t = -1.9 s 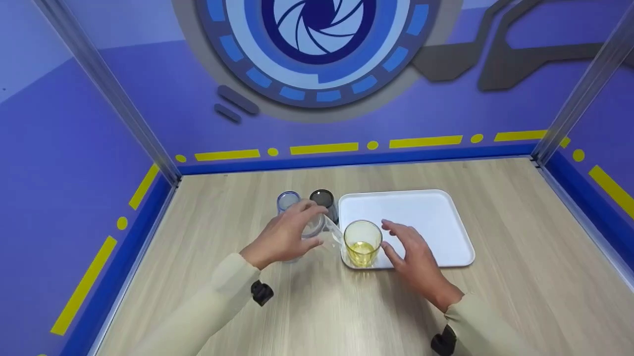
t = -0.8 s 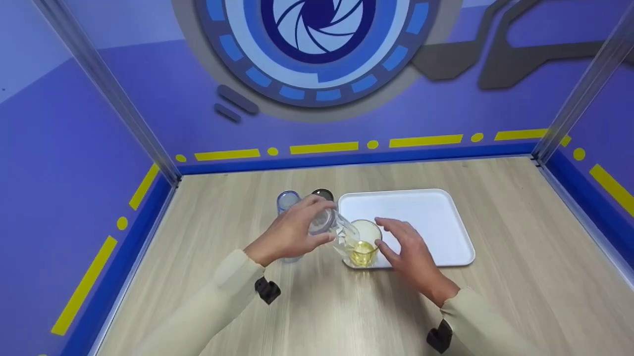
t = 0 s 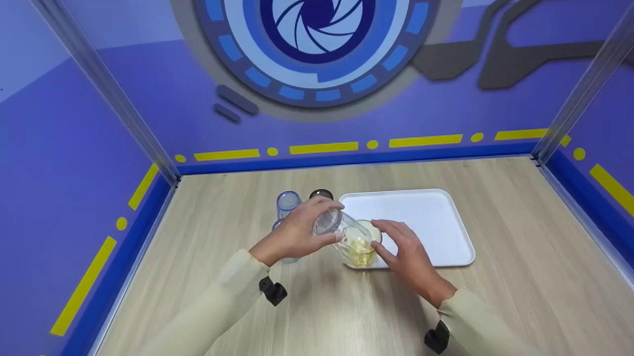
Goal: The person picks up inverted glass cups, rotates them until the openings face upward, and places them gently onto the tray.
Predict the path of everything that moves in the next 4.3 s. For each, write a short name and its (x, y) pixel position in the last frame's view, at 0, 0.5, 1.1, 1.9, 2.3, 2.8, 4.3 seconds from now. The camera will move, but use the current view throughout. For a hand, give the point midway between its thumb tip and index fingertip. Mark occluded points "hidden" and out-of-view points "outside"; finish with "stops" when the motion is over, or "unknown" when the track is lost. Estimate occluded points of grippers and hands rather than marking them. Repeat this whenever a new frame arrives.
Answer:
clear glass cup: (344, 233) (348, 237) (355, 241) (355, 241) (356, 240) (358, 236) (359, 229)
right hand: (374, 237) (373, 238) (377, 239) (379, 238) (381, 236) (383, 237) (388, 229)

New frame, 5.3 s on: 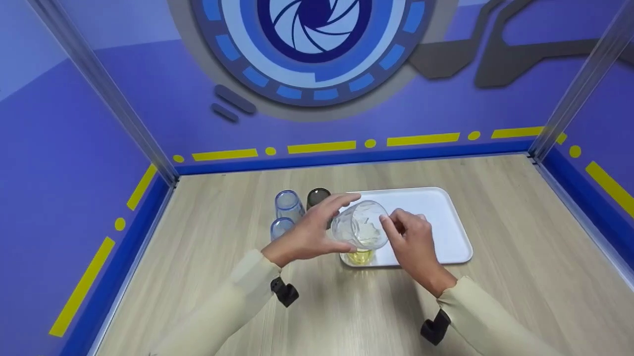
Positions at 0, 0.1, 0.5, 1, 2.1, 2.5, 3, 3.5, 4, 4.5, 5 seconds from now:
clear glass cup: (360, 225) (360, 225) (361, 225) (362, 224) (362, 218) (360, 212) (356, 207) (357, 203) (360, 199) (363, 196) (364, 194)
left hand: (363, 226) (363, 226) (366, 227) (371, 227) (367, 219) (364, 214) (361, 209) (362, 204) (363, 201) (365, 198) (366, 196)
right hand: (388, 227) (389, 227) (390, 227) (391, 227) (390, 217) (391, 216) (391, 216) (386, 206) stops

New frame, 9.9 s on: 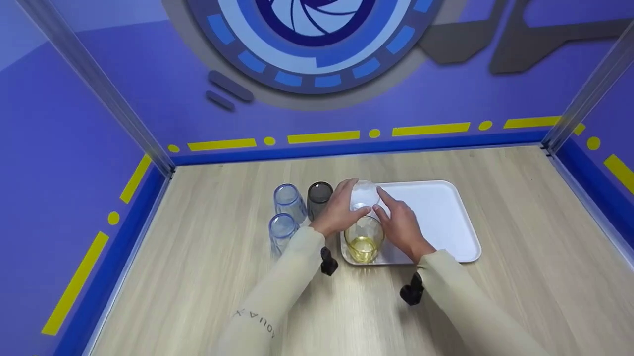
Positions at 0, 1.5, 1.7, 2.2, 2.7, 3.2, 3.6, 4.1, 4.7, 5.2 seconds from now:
dark gray glass cup: (319, 198) (319, 198) (319, 198) (319, 198) (330, 203) (331, 203) (329, 205) (326, 206) (321, 208) (320, 209)
left hand: (367, 196) (341, 196) (339, 197) (337, 196) (338, 198) (337, 198) (335, 196) (332, 195) (328, 192) (325, 192)

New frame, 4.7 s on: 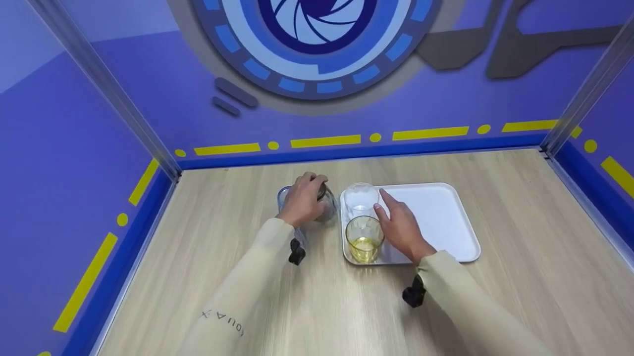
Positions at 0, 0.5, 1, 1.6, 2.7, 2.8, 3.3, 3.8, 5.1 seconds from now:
dark gray glass cup: (322, 202) (321, 201) (320, 201) (320, 203) (315, 204) (315, 204) (316, 206) (322, 208) (347, 214)
left hand: (330, 194) (327, 193) (326, 193) (323, 194) (316, 195) (315, 196) (316, 197) (320, 198) (339, 202)

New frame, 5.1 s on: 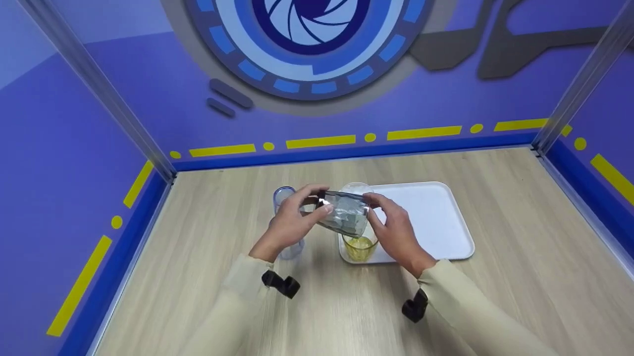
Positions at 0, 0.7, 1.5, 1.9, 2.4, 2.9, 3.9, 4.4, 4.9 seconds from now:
dark gray glass cup: (343, 213) (352, 216) (354, 212) (358, 208) (362, 203) (366, 203) (376, 200) (382, 196) (384, 189)
left hand: (334, 201) (342, 203) (342, 197) (343, 196) (351, 195) (370, 202) (390, 204) (393, 201) (394, 193)
right hand: (367, 206) (374, 206) (380, 203) (384, 202) (390, 198) (394, 198) (398, 195) (403, 190) (406, 184)

